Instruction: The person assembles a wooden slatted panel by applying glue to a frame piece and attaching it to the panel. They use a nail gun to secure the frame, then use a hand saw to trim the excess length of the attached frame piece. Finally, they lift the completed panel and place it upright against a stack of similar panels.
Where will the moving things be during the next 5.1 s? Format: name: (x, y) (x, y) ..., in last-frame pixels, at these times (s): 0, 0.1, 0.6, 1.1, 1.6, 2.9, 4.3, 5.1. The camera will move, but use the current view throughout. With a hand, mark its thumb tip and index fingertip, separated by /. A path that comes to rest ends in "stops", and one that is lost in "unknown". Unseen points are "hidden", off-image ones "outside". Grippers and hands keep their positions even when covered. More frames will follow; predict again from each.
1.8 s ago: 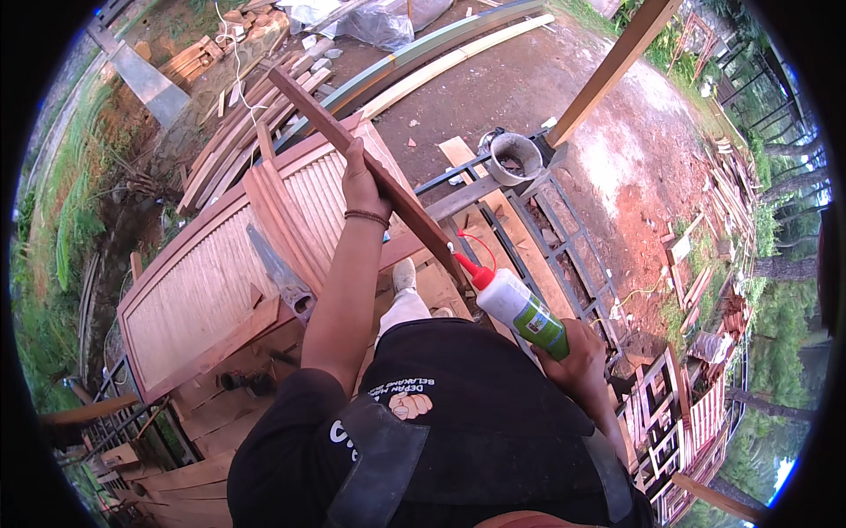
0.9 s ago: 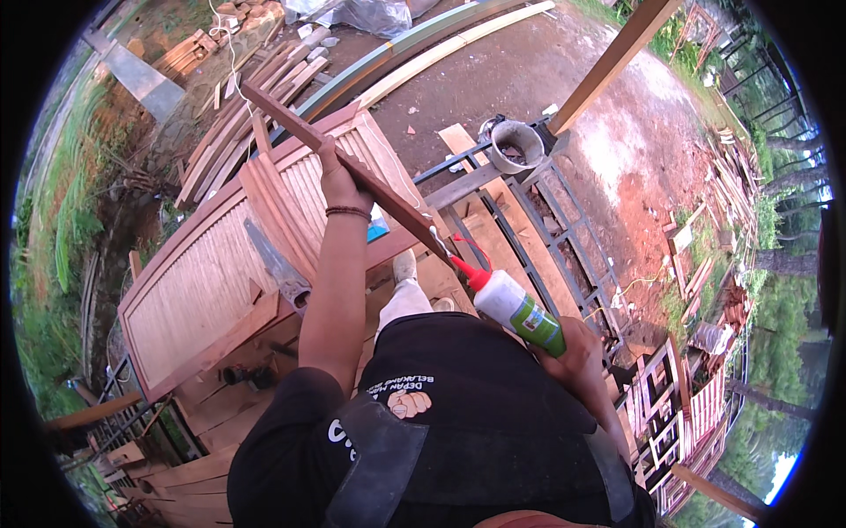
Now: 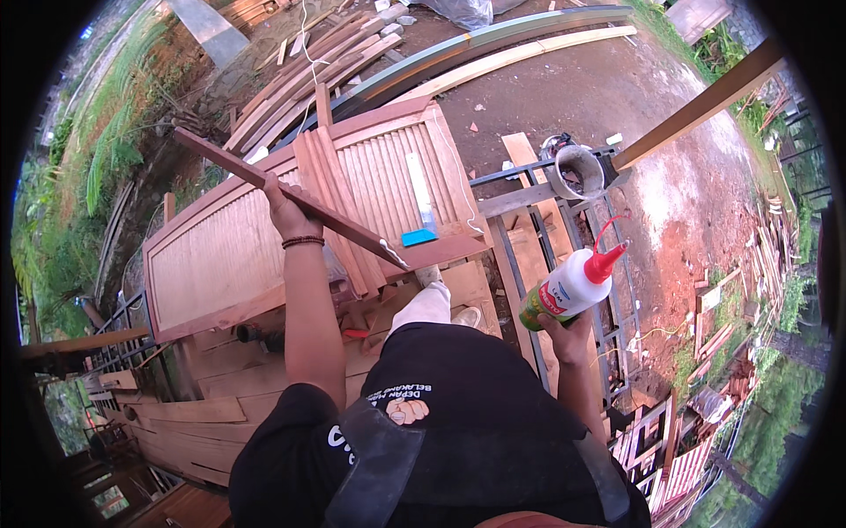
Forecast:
reddish wooden frame piece: (291, 195) (275, 206) (251, 239) (252, 199) (328, 103) (455, 164) (457, 170) (454, 161)
white glue bottle with red nozzle: (568, 288) (544, 256) (405, 210) (381, 215) hidden (374, 208) stops
left hand: (269, 172)/(283, 191) (257, 185)/(270, 203) (247, 227)/(258, 234) (264, 200)/(275, 199) (340, 146)/(370, 122) (430, 320)/(426, 313) (431, 319)/(428, 314) unknown
right hand: (539, 316)/(559, 280) (520, 279)/(538, 246) (402, 230)/(406, 205) (394, 233)/(388, 206) (390, 183)/(401, 151) (460, 207)/(480, 190) (456, 208)/(478, 190) (448, 178)/(467, 162)

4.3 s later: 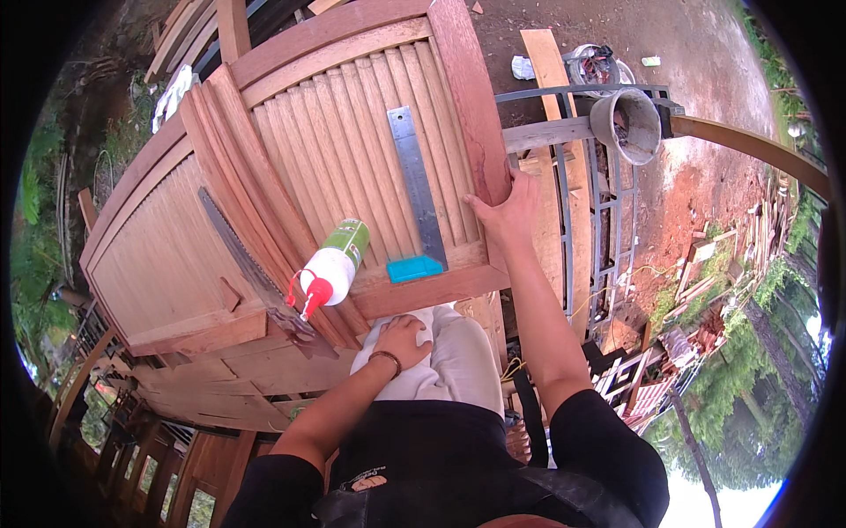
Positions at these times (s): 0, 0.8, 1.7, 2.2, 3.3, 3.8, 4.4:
reddish wooden frame piece: (476, 125) (474, 113) (475, 135) (461, 145) (452, 149) (453, 146) (463, 128)
right hand: (471, 197)/(510, 168) (463, 148)/(497, 116) (467, 135)/(489, 121) (524, 190)/(510, 186) (515, 181)/(488, 179) (519, 177)/(489, 175) (549, 185)/(536, 184)

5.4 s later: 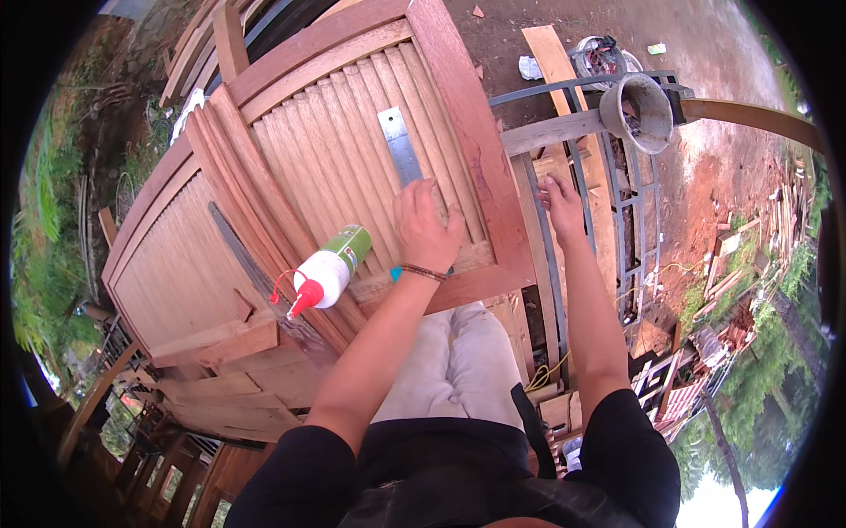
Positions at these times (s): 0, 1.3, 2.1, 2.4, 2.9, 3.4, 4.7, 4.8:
reddish wooden frame piece: (473, 125) (479, 138) (477, 142) (479, 148) (483, 151) (470, 148) (488, 171) (488, 171)
steel try square with blue handle: (404, 164) (451, 171) (452, 174) (452, 175) (455, 174) (415, 196) (426, 211) (426, 211)
left hand: (453, 206)/(437, 183) (464, 228)/(454, 226) (466, 229)/(456, 229) (466, 229)/(456, 228) (470, 230)/(461, 228) (434, 239)/(422, 231) (364, 414)/(367, 396) (360, 414)/(362, 397)
right hand: (547, 178)/(545, 174) (517, 208)/(516, 199) (512, 210)/(512, 202) (513, 211)/(511, 200) (509, 213)/(514, 185) (509, 211)/(512, 186) (463, 427)/(466, 420) (461, 428)/(465, 420)

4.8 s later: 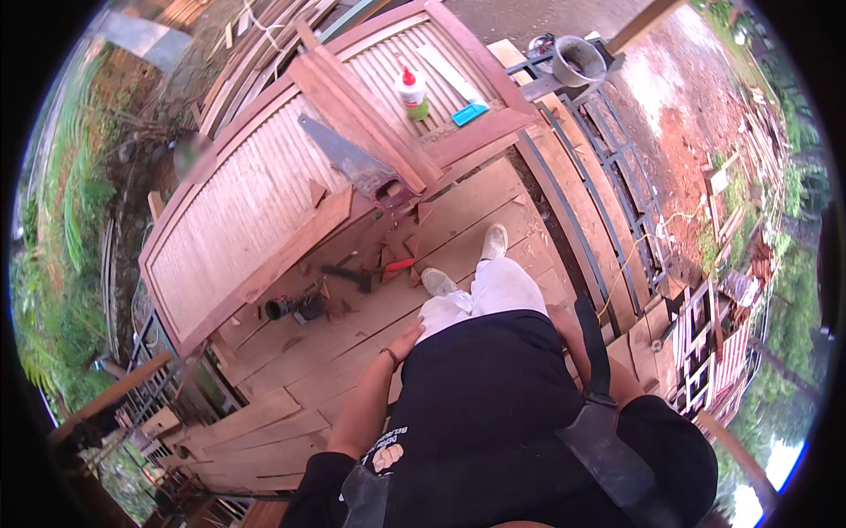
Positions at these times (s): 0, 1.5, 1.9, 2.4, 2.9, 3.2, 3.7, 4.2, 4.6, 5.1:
dark angle grinder: hidden (495, 407) (495, 407) (495, 407) (488, 403) (495, 402) (531, 403) (567, 357) (501, 412) (490, 400)
left hand: (423, 324)/(423, 316) (441, 350)/(436, 339) (402, 365)/(398, 349) (368, 368)/(375, 337) (382, 359)/(384, 331) (379, 374)/(385, 354) (496, 429)/(498, 410) (398, 321)/(393, 311) (390, 307)/(375, 311) (435, 296)/(422, 274)
right hand: (534, 315)/(535, 315) (482, 413)/(476, 412) (470, 417)/(466, 416) (444, 399)/(438, 400) (489, 396)/(482, 399) (472, 391)/(476, 392) (510, 397)/(524, 387) (532, 354)/(542, 354) (488, 394)/(478, 395) (485, 390)/(474, 391)

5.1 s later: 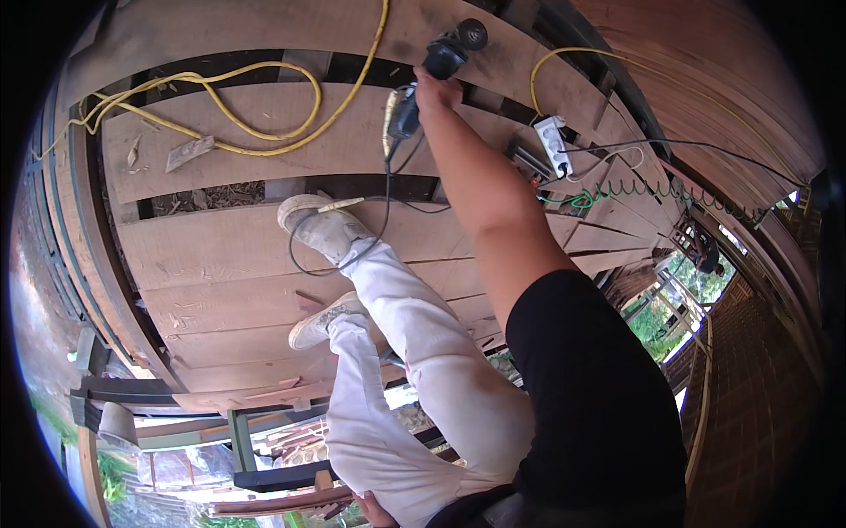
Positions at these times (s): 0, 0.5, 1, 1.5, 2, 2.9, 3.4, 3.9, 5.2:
orange pneumatic nail gun: (531, 172) (531, 172) (508, 168) (592, 305) (573, 283) outside outside (232, 522) (211, 512)
left hand: (363, 493)/(354, 476) (415, 436)/(405, 427) (462, 446)/(436, 437) (477, 403)/(458, 399) (458, 422)/(447, 419) (462, 425)/(457, 415) (380, 477)/(375, 468) (252, 500)/(242, 498) (246, 493)/(233, 489)
right hand: (416, 70)/(433, 82) (464, 244)/(470, 237) (499, 184)/(506, 169) (559, 283)/(565, 274) (533, 265)/(546, 255) (518, 512)/(511, 508) outside (235, 515)/(222, 502) (219, 512)/(208, 504)

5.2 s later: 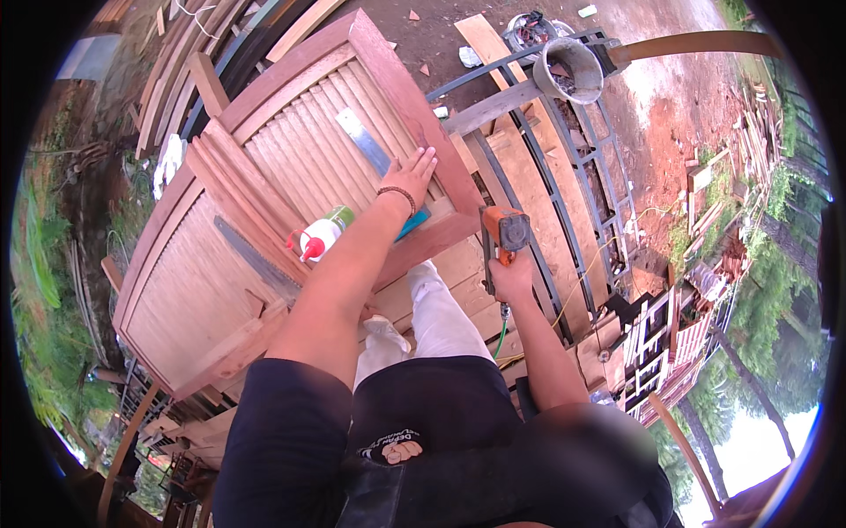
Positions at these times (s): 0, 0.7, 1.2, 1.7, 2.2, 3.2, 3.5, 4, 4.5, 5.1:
reddish wooden frame piece: (416, 112) (414, 110) (412, 105) (411, 100) (409, 94) (427, 117) stops
orange pneumatic nail gun: (504, 240) (415, 50) (389, 40) (398, 27) (447, 126) (517, 176) (570, 279) (523, 299) (496, 242) (478, 235)
left hand: (419, 183)/(433, 158) (436, 186)/(442, 161) unknown
right hand: (493, 261)/(502, 254) (412, 68)/(417, 69) (389, 53)/(394, 53) (394, 38)/(400, 40) (445, 138)/(444, 134) (506, 197)/(511, 193) (550, 296)/(557, 292) (503, 312)/(515, 304) (490, 246)/(508, 236) (475, 241)/(493, 230)

